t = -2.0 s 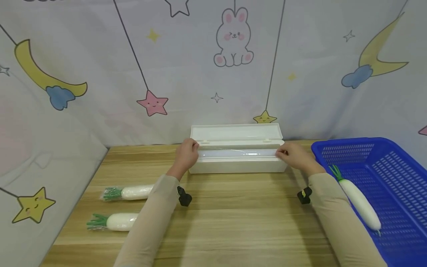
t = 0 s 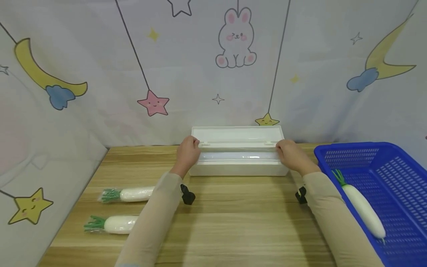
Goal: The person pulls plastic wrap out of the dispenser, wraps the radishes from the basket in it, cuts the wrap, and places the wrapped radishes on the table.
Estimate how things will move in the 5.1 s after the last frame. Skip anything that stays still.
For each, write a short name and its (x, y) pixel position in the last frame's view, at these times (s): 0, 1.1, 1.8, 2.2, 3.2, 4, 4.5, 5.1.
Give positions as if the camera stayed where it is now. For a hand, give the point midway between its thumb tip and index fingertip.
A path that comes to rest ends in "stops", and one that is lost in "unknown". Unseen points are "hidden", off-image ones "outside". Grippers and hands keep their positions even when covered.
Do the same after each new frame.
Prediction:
sheet of clear plastic wrap: (238, 154) (239, 153) (239, 150) (239, 146) (239, 136) (241, 128) (241, 123) (239, 117)
left hand: (196, 143) (202, 149) (199, 141) (198, 134) (194, 113) (191, 94) (188, 82) (181, 72)
right hand: (272, 150) (267, 149) (271, 140) (273, 133) (278, 112) (284, 93) (289, 79) (293, 66)

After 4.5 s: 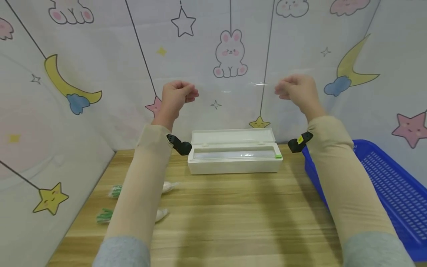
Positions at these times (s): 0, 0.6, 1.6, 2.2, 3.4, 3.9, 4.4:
sheet of clear plastic wrap: (236, 121) (234, 115) (237, 133) (241, 185) (239, 203) stops
left hand: (191, 88) (186, 80) (179, 120) (185, 203) (199, 253) stops
right hand: (273, 85) (274, 74) (287, 113) (299, 208) (283, 254) (294, 233) (333, 157)

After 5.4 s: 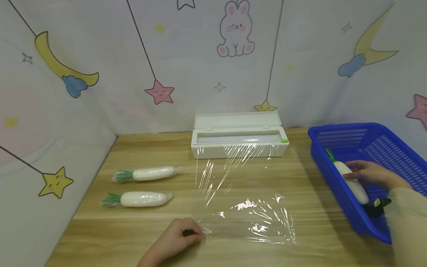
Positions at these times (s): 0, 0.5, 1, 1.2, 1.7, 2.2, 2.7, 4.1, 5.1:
white radish with green leaves: (350, 179) (353, 173) (363, 127) (343, 126) (293, 148) (247, 182) (238, 210) stops
right hand: (339, 170) (347, 166) (358, 122) (338, 119) (288, 143) (245, 181) (234, 207) (246, 207) (283, 236)

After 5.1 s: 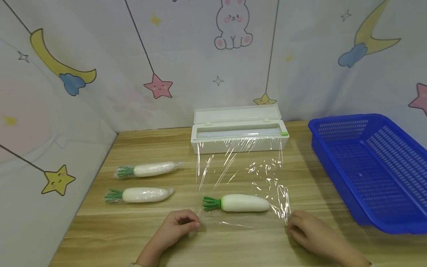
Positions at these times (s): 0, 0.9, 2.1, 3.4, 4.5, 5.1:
white radish with green leaves: (240, 203) (240, 203) (240, 203) (238, 202) (237, 192) (238, 186)
sheet of clear plastic wrap: (242, 183) (240, 176) (239, 177) (240, 176) (240, 170) (239, 167)
left hand: (196, 223) (198, 201) (199, 199) (221, 208) (221, 191) (223, 183)
right hand: (283, 229) (280, 191) (272, 196) (251, 203) (248, 189) (249, 184)

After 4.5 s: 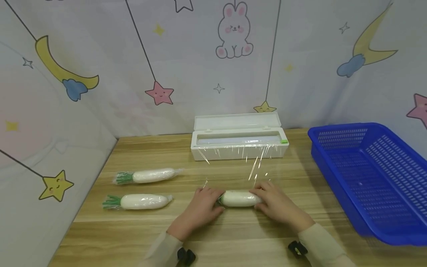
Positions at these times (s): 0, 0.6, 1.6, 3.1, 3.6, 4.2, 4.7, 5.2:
white radish with green leaves: (237, 199) (238, 193) (236, 185) (236, 172) (237, 172) (241, 171) (236, 172) (236, 172)
sheet of clear plastic wrap: (240, 177) (239, 173) (239, 169) (239, 162) stops
left hand: (221, 197) (222, 190) (220, 183) (220, 171) (222, 170) (235, 158) (270, 142) (282, 142)
right hand: (248, 196) (249, 191) (248, 184) (248, 170) (249, 170) (265, 159) (279, 142) (280, 143)

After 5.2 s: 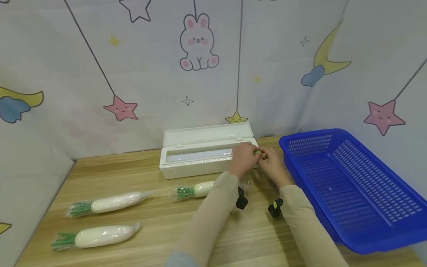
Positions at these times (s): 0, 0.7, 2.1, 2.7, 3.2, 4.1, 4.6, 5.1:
green slide cutter tab: (257, 152) hidden hidden (163, 162) stops
left hand: (255, 152) (251, 153) (167, 162) (163, 161) (158, 166) (164, 166) (165, 167) (166, 175)
right hand: (253, 153) (251, 154) (249, 153) (250, 152) (256, 156) (245, 157) (247, 160) (247, 164)

